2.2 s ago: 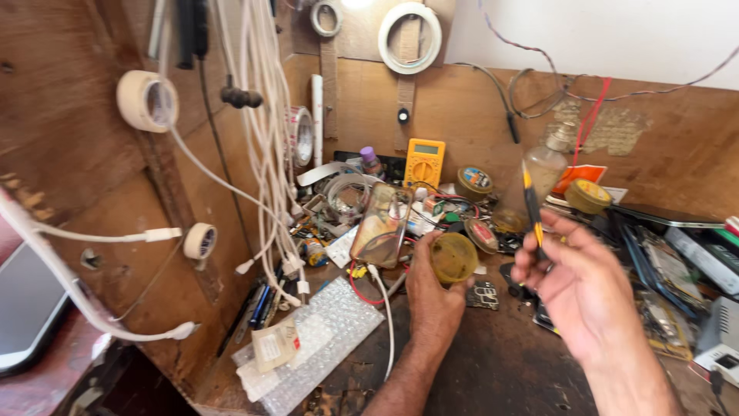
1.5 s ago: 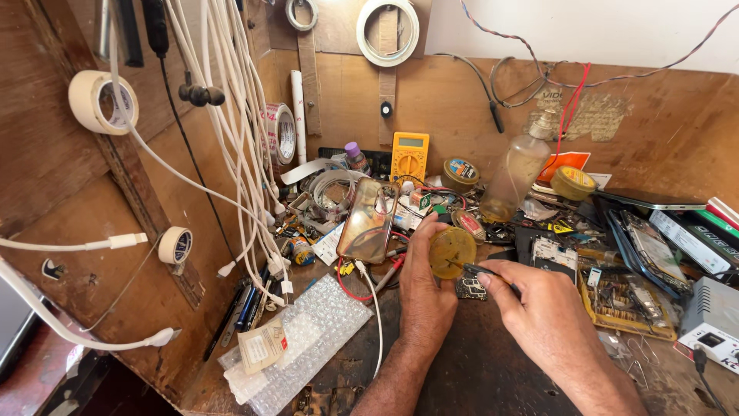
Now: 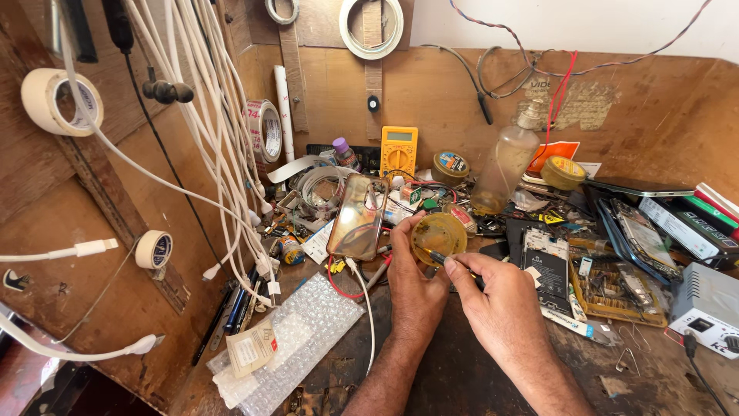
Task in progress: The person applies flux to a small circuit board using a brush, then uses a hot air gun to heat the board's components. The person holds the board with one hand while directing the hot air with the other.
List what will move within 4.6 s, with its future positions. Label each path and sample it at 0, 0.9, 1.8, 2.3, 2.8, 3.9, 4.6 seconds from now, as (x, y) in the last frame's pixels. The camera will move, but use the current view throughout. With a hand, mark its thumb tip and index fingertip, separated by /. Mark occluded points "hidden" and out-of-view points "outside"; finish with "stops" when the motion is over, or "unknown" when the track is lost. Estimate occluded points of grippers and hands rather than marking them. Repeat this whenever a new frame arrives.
round yellow flux tub: (439, 238) (434, 239) (436, 238) (431, 236) (437, 235) (440, 241) (403, 239)
black and yellow brush tool: (457, 266) (447, 270) (433, 275) (438, 275) (472, 263) (479, 253) (503, 287)
left hand: (452, 263)/(421, 216) (461, 256)/(417, 216) (453, 261)/(417, 216) (450, 252)/(408, 214) (455, 258)/(416, 216) (447, 260)/(427, 212) (423, 259)/(365, 211)
right hand: (450, 265)/(452, 259) (458, 274)/(444, 277) (444, 285)/(441, 274) (455, 277)/(438, 293) (474, 267)/(473, 259) (480, 259)/(483, 248) (508, 296)/(504, 282)

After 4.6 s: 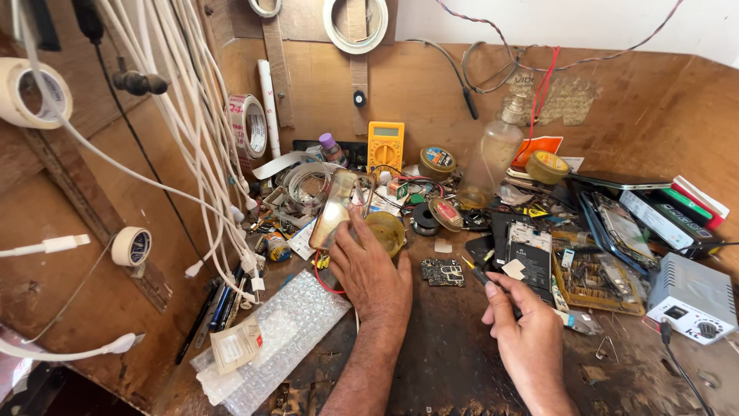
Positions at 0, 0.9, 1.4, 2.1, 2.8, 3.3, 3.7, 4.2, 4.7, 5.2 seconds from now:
black and yellow brush tool: (485, 280) (494, 276) (481, 288) (471, 290) (472, 276) stops
small black circuit board: (442, 273) (444, 267) (444, 264) (440, 261) (441, 254) stops
left hand: (407, 254)/(348, 207) (445, 278)/(439, 261) (422, 258)/(431, 253) (420, 255)/(430, 250) (422, 247)/(430, 242) stops
right hand: (489, 289)/(486, 275) (495, 292)/(496, 267) (485, 303)/(483, 276) (479, 303)/(474, 280) (479, 287)/(472, 266) (477, 288)/(472, 268) (478, 289)/(473, 269) (482, 288)/(479, 268) stops

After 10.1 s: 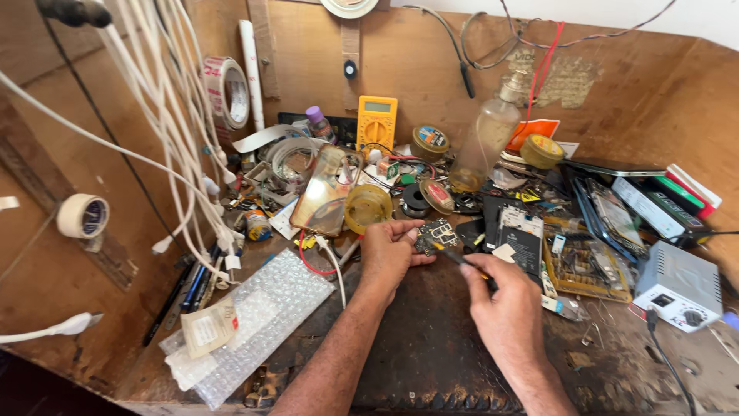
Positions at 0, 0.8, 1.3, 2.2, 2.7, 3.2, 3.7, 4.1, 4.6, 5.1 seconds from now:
black and yellow brush tool: (462, 261) (469, 264) (464, 267) (464, 265) (469, 269) (470, 268) (470, 270) (473, 265) (480, 259) (477, 260)
small black circuit board: (436, 237) (438, 241) (438, 241) (438, 240) (438, 239) (436, 239) (437, 239) (437, 239) (439, 239) (434, 253)
left hand: (415, 228)/(425, 224) (420, 233)/(428, 227) (428, 241)/(433, 227) (420, 235)/(427, 227) (420, 234)/(427, 227) (419, 234)/(427, 228) (420, 235)/(428, 228) (420, 235)/(428, 227) (422, 234)/(430, 228) (428, 226)/(401, 202)
right hand: (466, 266)/(470, 256) (474, 275)/(480, 266) (470, 281)/(471, 267) (466, 276)/(470, 265) (466, 272)/(472, 263) (470, 273)/(473, 263) (469, 275)/(470, 265) (473, 271)/(475, 262) (476, 260)/(481, 252) (478, 265)/(480, 257)

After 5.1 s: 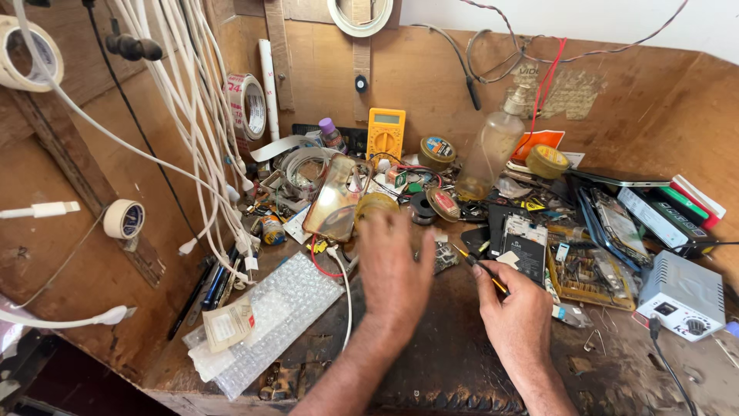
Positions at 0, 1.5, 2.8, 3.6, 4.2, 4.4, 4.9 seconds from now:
round yellow flux tub: (375, 208) (412, 217) (410, 219) (378, 215) (376, 221) stops
black and yellow brush tool: (479, 267) (421, 251) (441, 234) (454, 244) (481, 277) (483, 275) (483, 269)
small black circuit board: (445, 257) (445, 257) (445, 257) (445, 257) (445, 257) (451, 260) (432, 247)
left hand: (432, 234)/(406, 210) (390, 239)/(393, 185) (424, 241)/(390, 199) (398, 231)/(367, 192) (441, 249)/(439, 232) (443, 281)/(433, 248) (427, 258)/(420, 251)
right hand: (480, 271)/(482, 264) (412, 255)/(413, 253) (435, 232)/(440, 228) (466, 250)/(456, 260) (478, 271)/(487, 274) (480, 271)/(487, 274) (484, 268)/(486, 268)

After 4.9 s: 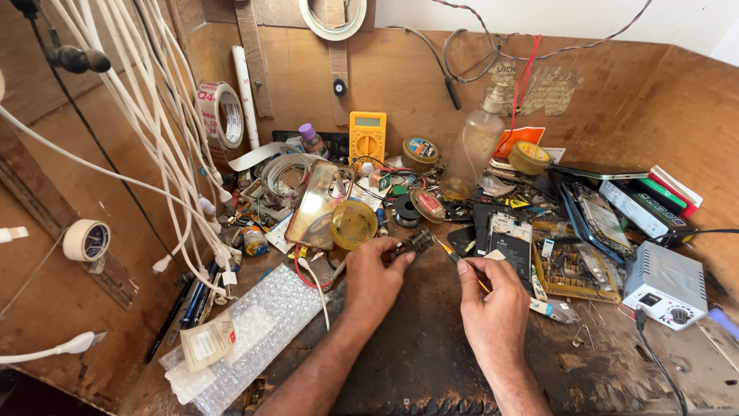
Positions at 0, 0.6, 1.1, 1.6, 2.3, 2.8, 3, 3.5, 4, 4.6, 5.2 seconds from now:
black and yellow brush tool: (464, 265) (457, 266) (456, 268) (457, 271) (458, 269) (448, 271) (460, 272) (462, 268) (463, 267) (458, 263) (448, 261)
left hand: (409, 256)/(402, 250) (413, 249)/(414, 237) stops
right hand: (465, 263)/(466, 263) (454, 266)/(461, 264) (450, 271)/(457, 267) (450, 272)/(456, 266) (452, 272)/(458, 264) (444, 278)/(449, 265) (456, 274)/(461, 265) (464, 263)/(466, 263) (461, 270)/(470, 265) (451, 268)/(460, 263) (446, 265)/(453, 258)

